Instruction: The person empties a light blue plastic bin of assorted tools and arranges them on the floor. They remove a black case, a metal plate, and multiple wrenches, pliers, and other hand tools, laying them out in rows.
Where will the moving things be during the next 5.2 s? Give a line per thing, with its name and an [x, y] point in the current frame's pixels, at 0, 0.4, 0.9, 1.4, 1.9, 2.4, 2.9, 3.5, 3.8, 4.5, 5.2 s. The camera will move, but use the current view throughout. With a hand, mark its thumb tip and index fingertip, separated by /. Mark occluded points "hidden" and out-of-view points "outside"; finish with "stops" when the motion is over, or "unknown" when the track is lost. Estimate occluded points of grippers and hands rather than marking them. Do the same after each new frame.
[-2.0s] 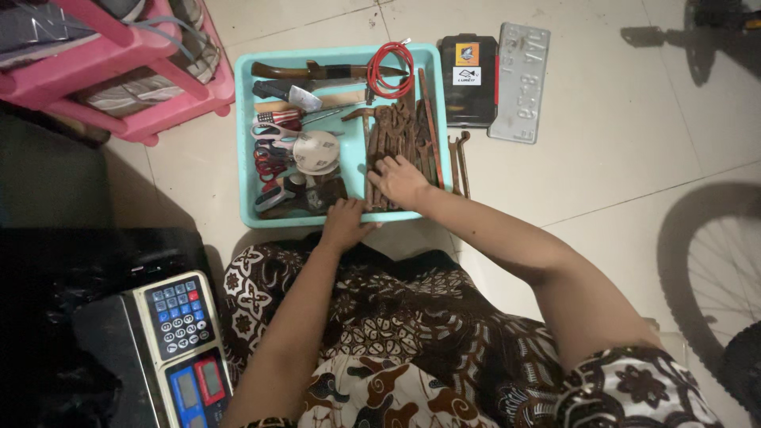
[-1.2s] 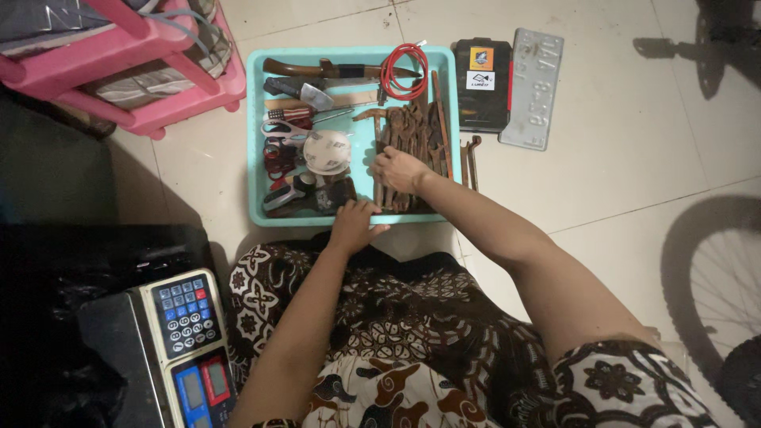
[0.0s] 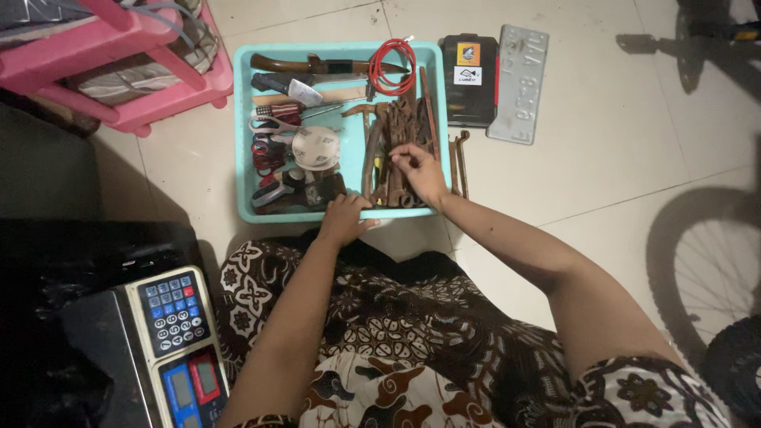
rusty straight metal bar tool: [396, 155] [420, 142] [479, 173] [476, 173] [470, 171] stops
wide rusty open-end wrench: hidden hidden hidden hidden hidden hidden hidden hidden hidden [406, 148] [463, 153]
right hand: [397, 160]/[394, 159] [427, 166]/[441, 153] [482, 186]/[495, 182] [475, 188]/[489, 182] [467, 188]/[483, 178] [466, 190]/[475, 178] [424, 168]/[420, 160] [385, 202]/[373, 193] [382, 202]/[373, 194] [402, 175]/[401, 174] [462, 189]/[461, 179]

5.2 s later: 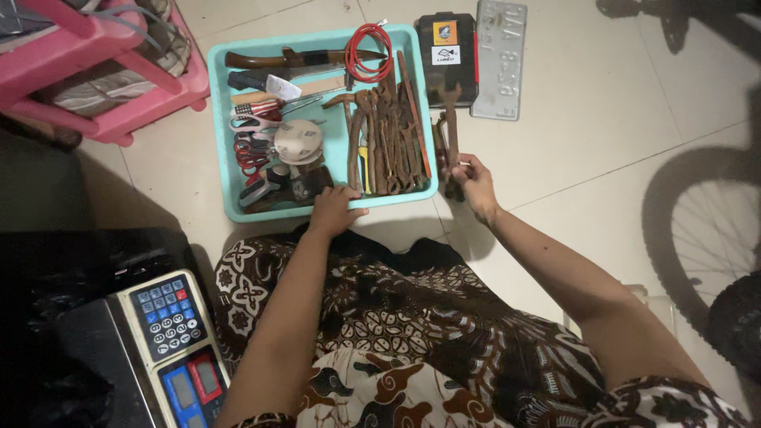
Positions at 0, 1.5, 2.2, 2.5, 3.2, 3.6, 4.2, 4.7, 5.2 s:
wide rusty open-end wrench: [452, 131] [468, 155] stops
rusty offset ring wrench: hidden hidden hidden hidden [399, 132] [404, 127] [442, 114] [482, 151] [491, 160]
right hand: [454, 168]/[452, 158] [474, 182]/[477, 178] [425, 160]/[426, 151] [395, 171]/[406, 148] [402, 155]/[415, 150] [417, 150]/[418, 155] [452, 150]/[455, 145] [481, 183]/[483, 183] [489, 189]/[495, 187]

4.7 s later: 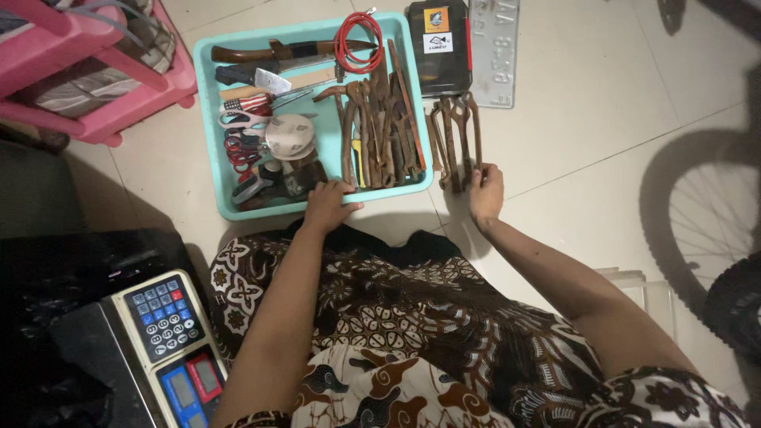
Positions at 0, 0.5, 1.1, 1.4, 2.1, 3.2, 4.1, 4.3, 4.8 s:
rusty offset ring wrench: [478, 138] [489, 147] [485, 150] [482, 151] [474, 160] stops
medium rusty open-end wrench: hidden hidden hidden hidden hidden [384, 142] [471, 127] [488, 139] [486, 141]
right hand: [478, 170]/[480, 171] [487, 176]/[494, 173] [478, 180]/[490, 175] [476, 182]/[485, 175] [414, 166]/[407, 157] [400, 161]/[397, 153] [481, 169]/[478, 160] [498, 175]/[495, 167] [495, 175]/[494, 168]

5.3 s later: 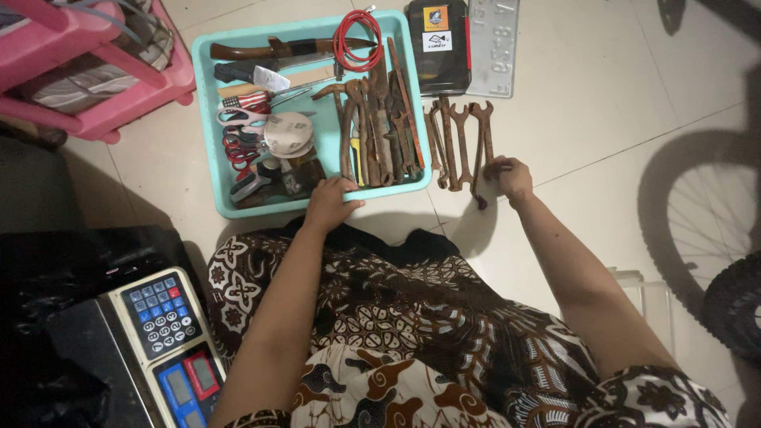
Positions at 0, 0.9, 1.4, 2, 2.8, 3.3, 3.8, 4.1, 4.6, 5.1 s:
small rusty open-end wrench: hidden [407, 140] [407, 140] [411, 142] [446, 130] [502, 134] [498, 130] [499, 130] [497, 131] [500, 137]
right hand: [503, 171]/[496, 162] [493, 166]/[499, 158] [424, 156]/[428, 143] [412, 172]/[423, 147] [451, 144]/[449, 138] [506, 147]/[501, 146] [504, 150]/[503, 147] [506, 150]/[505, 149] [494, 148]/[498, 146] [447, 147]/[446, 141]

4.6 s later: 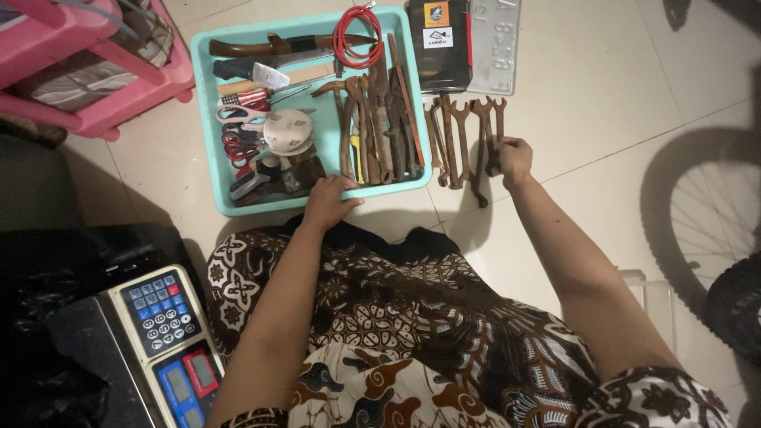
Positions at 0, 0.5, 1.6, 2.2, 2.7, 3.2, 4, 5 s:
long rusty combination wrench: [383, 138] [383, 138] [383, 138] [385, 127] [389, 114] [439, 93] [520, 138] [513, 148]
right hand: [498, 144]/[501, 141] [449, 142]/[449, 137] [399, 180]/[391, 161] [390, 169]/[400, 152] [409, 146]/[405, 150] [453, 142]/[451, 132] [520, 184]/[511, 182] [523, 196]/[514, 189]

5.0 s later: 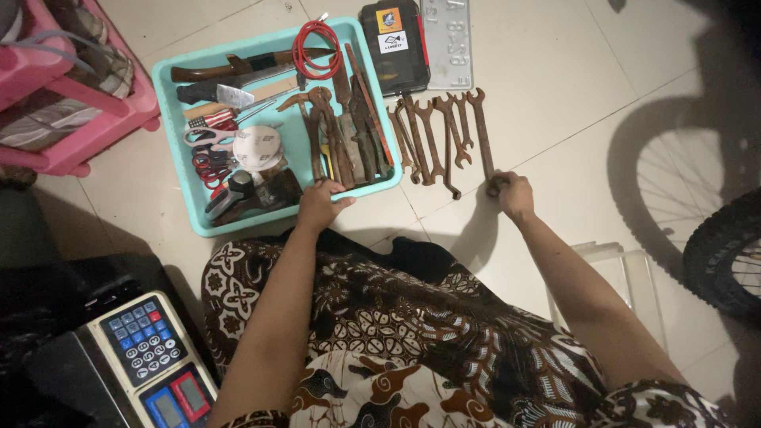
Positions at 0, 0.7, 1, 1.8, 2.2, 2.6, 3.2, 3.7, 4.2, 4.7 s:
long rusty combination wrench: [484, 140] [463, 136] stops
wooden-handled screwdriver: [341, 153] [341, 153] [341, 153] [341, 153] [339, 141] [339, 140] [448, 107] [487, 143] [498, 141] [503, 134]
right hand: [506, 183]/[497, 177] [464, 161]/[461, 150] [389, 179]/[373, 160] [355, 186]/[345, 180] [362, 184]/[343, 178] [363, 158]/[347, 136] [486, 125]/[485, 122] [504, 174]/[497, 174] [518, 175]/[510, 170] [515, 167]/[507, 167]

